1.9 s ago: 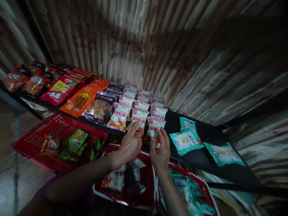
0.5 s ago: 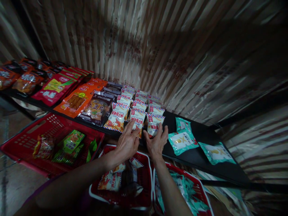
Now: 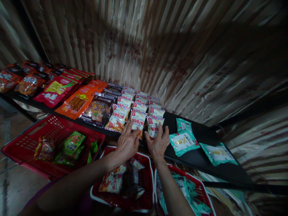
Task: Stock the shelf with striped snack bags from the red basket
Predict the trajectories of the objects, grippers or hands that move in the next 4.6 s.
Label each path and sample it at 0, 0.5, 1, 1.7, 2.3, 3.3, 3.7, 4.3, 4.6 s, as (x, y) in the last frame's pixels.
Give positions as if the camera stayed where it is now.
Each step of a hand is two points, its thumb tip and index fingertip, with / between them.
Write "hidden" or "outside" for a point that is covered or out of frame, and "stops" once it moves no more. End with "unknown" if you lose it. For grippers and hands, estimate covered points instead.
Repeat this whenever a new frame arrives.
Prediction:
left hand: (136, 138)/(140, 131) (134, 139)/(139, 129) (131, 133)/(137, 126) (135, 129)/(138, 123) (134, 132)/(139, 124) (149, 145)/(154, 134) (149, 144)/(153, 132) (150, 143)/(154, 130) (149, 142)/(153, 129)
right hand: (147, 131)/(160, 124) (153, 127)/(167, 123) (151, 128)/(163, 124) (150, 126)/(165, 123) (155, 125)/(167, 123) (164, 130)/(166, 128) (168, 125)/(160, 122) (163, 125)/(163, 123) (165, 126)/(164, 126)

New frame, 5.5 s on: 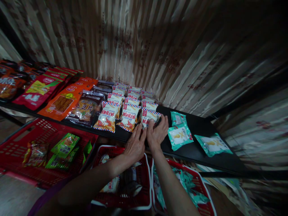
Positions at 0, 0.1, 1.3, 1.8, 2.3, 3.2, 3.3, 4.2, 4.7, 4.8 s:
white striped snack bag: (149, 121) (148, 119) (147, 127) stops
left hand: (141, 143)/(146, 129) (141, 143)/(145, 129) (140, 165)/(144, 163) unknown
right hand: (152, 120)/(160, 115) (149, 119)/(152, 111) (160, 162)/(161, 154) (134, 164)/(134, 161) (139, 165)/(138, 167) unknown

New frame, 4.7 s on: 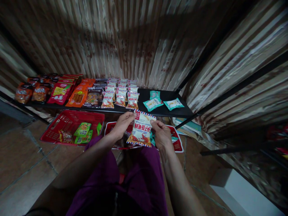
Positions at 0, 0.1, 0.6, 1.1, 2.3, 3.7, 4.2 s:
white striped snack bag: (142, 128) (142, 128) (144, 132) (136, 123) (142, 127) (137, 127) (137, 129)
left hand: (137, 114)/(136, 117) (139, 118)/(137, 119) (139, 127)/(138, 127) (131, 120)/(129, 122) (138, 124)/(137, 119) (130, 113)/(128, 117) (131, 121)/(132, 116)
right hand: (150, 120)/(151, 122) (151, 120)/(152, 122) (149, 121)/(151, 123) (146, 133)/(147, 133) (139, 137)/(141, 133) (143, 143)/(138, 140) (135, 148)/(130, 146)

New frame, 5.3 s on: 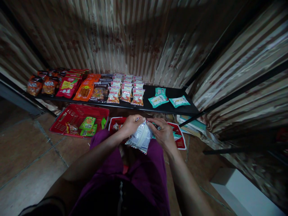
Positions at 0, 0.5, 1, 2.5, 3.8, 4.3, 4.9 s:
white striped snack bag: (140, 137) (142, 135) (143, 130) (139, 118) (142, 120) (144, 119) (144, 121)
left hand: (146, 119)/(145, 123) (143, 121)/(143, 125) (142, 119)/(139, 123) (137, 122)/(137, 123) (140, 128)/(142, 126) (141, 126)/(145, 127) (138, 128)/(137, 122)
right hand: (148, 123)/(145, 121) (149, 119)/(147, 121) (153, 114)/(150, 112) (153, 121)/(150, 123) (146, 129)/(147, 119) (144, 134)/(149, 120) (151, 125)/(146, 124)

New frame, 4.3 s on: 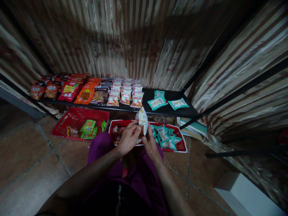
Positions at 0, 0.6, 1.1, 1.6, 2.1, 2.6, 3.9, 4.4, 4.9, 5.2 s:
white striped snack bag: (142, 122) (143, 124) (137, 124) (136, 124) (133, 120) (130, 119) (125, 117) (124, 114) (125, 103) (126, 102)
left hand: (139, 128)/(143, 129) (137, 130)/(136, 124) (134, 129)/(132, 123) (133, 131)/(130, 123) (130, 127)/(128, 120) (128, 124)/(125, 120) (121, 123)/(119, 117) (120, 120)/(118, 114) (123, 107)/(119, 103) (123, 106)/(120, 102)
right hand: (142, 136)/(147, 122) (149, 127)/(144, 126) (139, 130)/(140, 128) (138, 130)/(139, 128) (135, 125)/(135, 124) (133, 122)/(133, 121) (128, 121)/(127, 120) (126, 119)/(126, 117) (128, 109)/(128, 107) (128, 108)/(127, 106)

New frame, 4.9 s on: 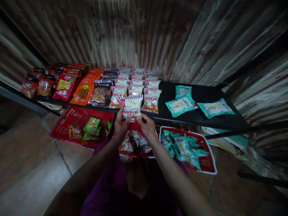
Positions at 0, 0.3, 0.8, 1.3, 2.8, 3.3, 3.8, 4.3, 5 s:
white striped snack bag: (132, 108) (133, 105) (132, 111) (133, 116) (135, 101) (135, 101) (135, 102) stops
left hand: (129, 114)/(124, 107) (129, 113)/(125, 106) (129, 119)/(125, 112) (129, 123)/(125, 116) (133, 110)/(129, 100) (133, 110)/(134, 101) (136, 110)/(134, 102) (135, 110)/(135, 104) (135, 111)/(136, 103)
right hand: (137, 118)/(136, 113) (137, 116)/(136, 112) (137, 121)/(134, 118) (137, 125)/(135, 121) (138, 110)/(143, 100) (149, 87)/(148, 84) (142, 74)/(140, 73) stops

